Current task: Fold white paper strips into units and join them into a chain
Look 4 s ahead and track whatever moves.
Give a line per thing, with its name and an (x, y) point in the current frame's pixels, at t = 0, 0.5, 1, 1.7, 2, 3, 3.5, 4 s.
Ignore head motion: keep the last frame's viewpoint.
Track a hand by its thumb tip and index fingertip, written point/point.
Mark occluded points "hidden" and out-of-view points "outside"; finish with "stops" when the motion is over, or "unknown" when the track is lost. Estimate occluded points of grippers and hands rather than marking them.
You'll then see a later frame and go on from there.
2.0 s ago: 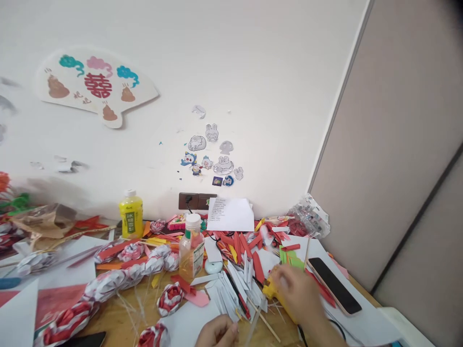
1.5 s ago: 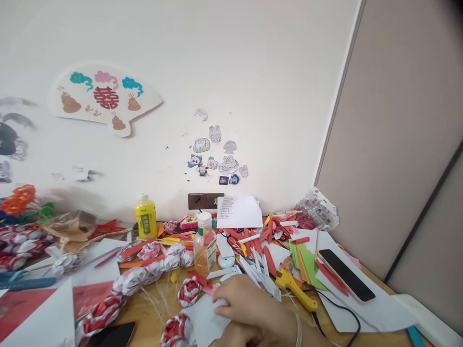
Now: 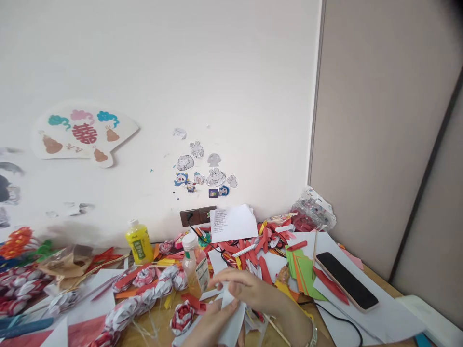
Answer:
white paper piece: (231, 316) (230, 272) (237, 256) (238, 258) (237, 259) (230, 260) (226, 264) (229, 256)
left hand: (238, 292)/(242, 311) (242, 266)/(243, 288) (240, 259)/(235, 285) (239, 258)/(242, 269) (235, 259)/(236, 282) unknown
right hand: (228, 290)/(211, 294) (233, 256)/(224, 251) (235, 243)/(232, 250) (238, 241)/(232, 251) (236, 243)/(234, 246) (234, 245)/(237, 264) (230, 253)/(235, 262) (229, 254)/(238, 278)

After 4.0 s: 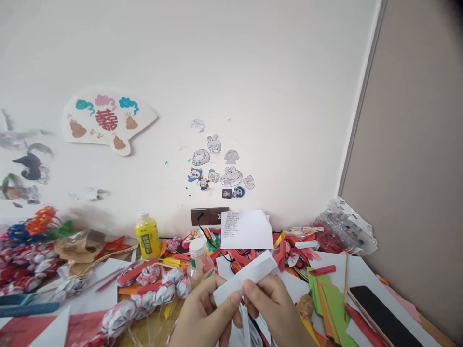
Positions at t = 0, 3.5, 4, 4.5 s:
white paper piece: (245, 279) (236, 284) (237, 279) (243, 295)
right hand: (245, 277)/(254, 311) (241, 279)/(242, 289) (250, 271)/(240, 278) (250, 273)/(238, 268)

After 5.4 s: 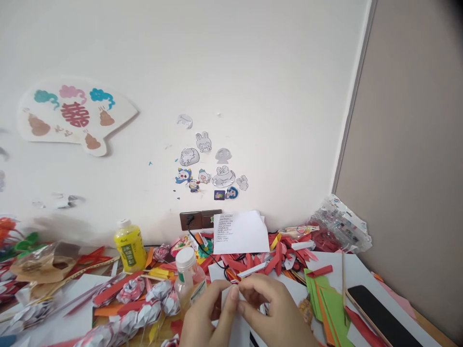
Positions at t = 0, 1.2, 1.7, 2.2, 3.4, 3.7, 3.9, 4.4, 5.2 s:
white paper piece: (236, 318) outside outside outside (240, 272) (237, 265) (236, 263) (233, 267) (238, 262)
left hand: (239, 289)/(242, 296) (236, 290)/(239, 295) (235, 289)/(237, 297) (234, 292)/(239, 301) (232, 284)/(227, 295) (236, 288)/(233, 293) (240, 289)/(232, 292) (240, 288)/(233, 297) (247, 288)/(239, 296)
right hand: (238, 302)/(233, 298) (234, 298)/(240, 310) (242, 301)/(244, 312) (243, 300)/(244, 313) (235, 314)/(234, 307) (244, 296)/(243, 304) (247, 290)/(244, 294) (244, 292)/(242, 298) (247, 284)/(244, 281)

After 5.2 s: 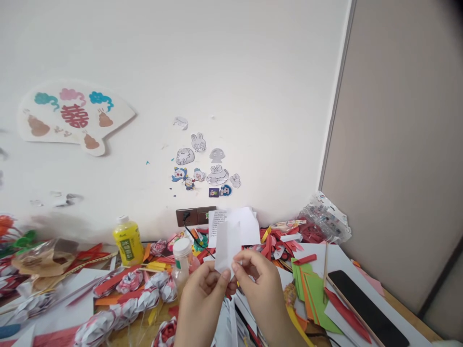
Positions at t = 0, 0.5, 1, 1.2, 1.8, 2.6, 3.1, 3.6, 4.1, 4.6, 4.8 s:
white paper piece: (228, 248) (230, 247) (232, 244) (230, 245) (215, 285) (230, 295) (236, 296) (235, 303) (232, 300) (236, 303) (231, 290)
left hand: (234, 267)/(227, 274) (232, 265)/(228, 282) (237, 268)/(230, 282) (238, 268)/(230, 283) (223, 262)/(222, 270) (226, 267)/(226, 289) (230, 266)/(229, 272) (228, 269)/(229, 274) (227, 267)/(229, 271) (228, 275)/(230, 278) (229, 280)/(230, 290)
right hand: (236, 266)/(233, 263) (236, 267)/(235, 255) (239, 264)/(238, 251) (245, 254)/(243, 245) (236, 287)/(227, 277) (239, 271)/(225, 273) (234, 268)/(231, 270) (233, 270)/(232, 272) (230, 270)/(229, 276) (236, 271)/(230, 253) (236, 272)/(222, 259)

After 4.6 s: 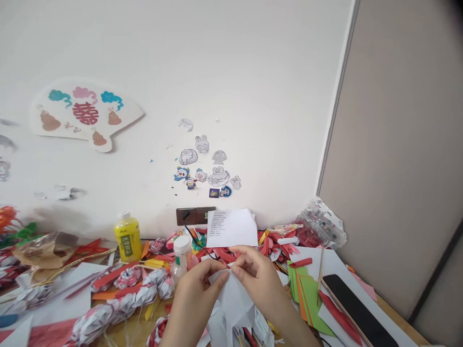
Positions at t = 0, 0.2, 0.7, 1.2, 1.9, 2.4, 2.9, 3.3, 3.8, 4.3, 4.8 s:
white paper piece: (234, 299) (229, 286) (224, 248) (232, 244) (235, 245) (234, 309) (235, 341) (236, 334) (235, 334) (235, 338) outside
left hand: (227, 272)/(228, 275) (228, 277)/(228, 287) (219, 258)/(216, 266) (230, 263)/(227, 273) (232, 263)/(226, 272) (226, 311)/(219, 319) unknown
right hand: (235, 269)/(229, 251) (234, 269)/(222, 256) (228, 274)/(219, 276) (234, 264)/(232, 262) (236, 263)/(233, 256) (255, 287)/(253, 270) (247, 322)/(252, 337) (248, 324)/(242, 313) (248, 333)/(241, 318) (248, 330)/(242, 321) (254, 334)/(244, 333)

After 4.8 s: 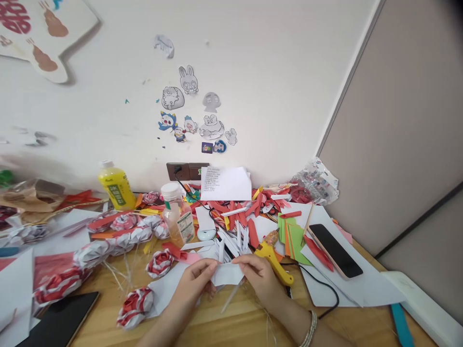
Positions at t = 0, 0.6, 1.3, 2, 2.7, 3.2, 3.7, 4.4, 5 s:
white paper piece: (227, 274) (226, 275) (258, 245) (263, 258) (254, 251) (256, 254) (254, 259) (253, 248) (254, 256)
left hand: (219, 263)/(222, 269) (225, 269)/(226, 271) (256, 234)/(259, 232) (243, 244)/(256, 239) (245, 233)/(250, 231) (244, 240)/(251, 250) (252, 241)/(253, 258) (247, 238)/(248, 257) (252, 240)/(252, 263)
right hand: (240, 264)/(232, 264) (237, 267)/(232, 268) (257, 229)/(253, 243) (263, 242)/(259, 252) (259, 237)/(261, 247) (263, 236)/(258, 241) (261, 233)/(258, 244) (263, 222)/(266, 235) (257, 239)/(259, 243)

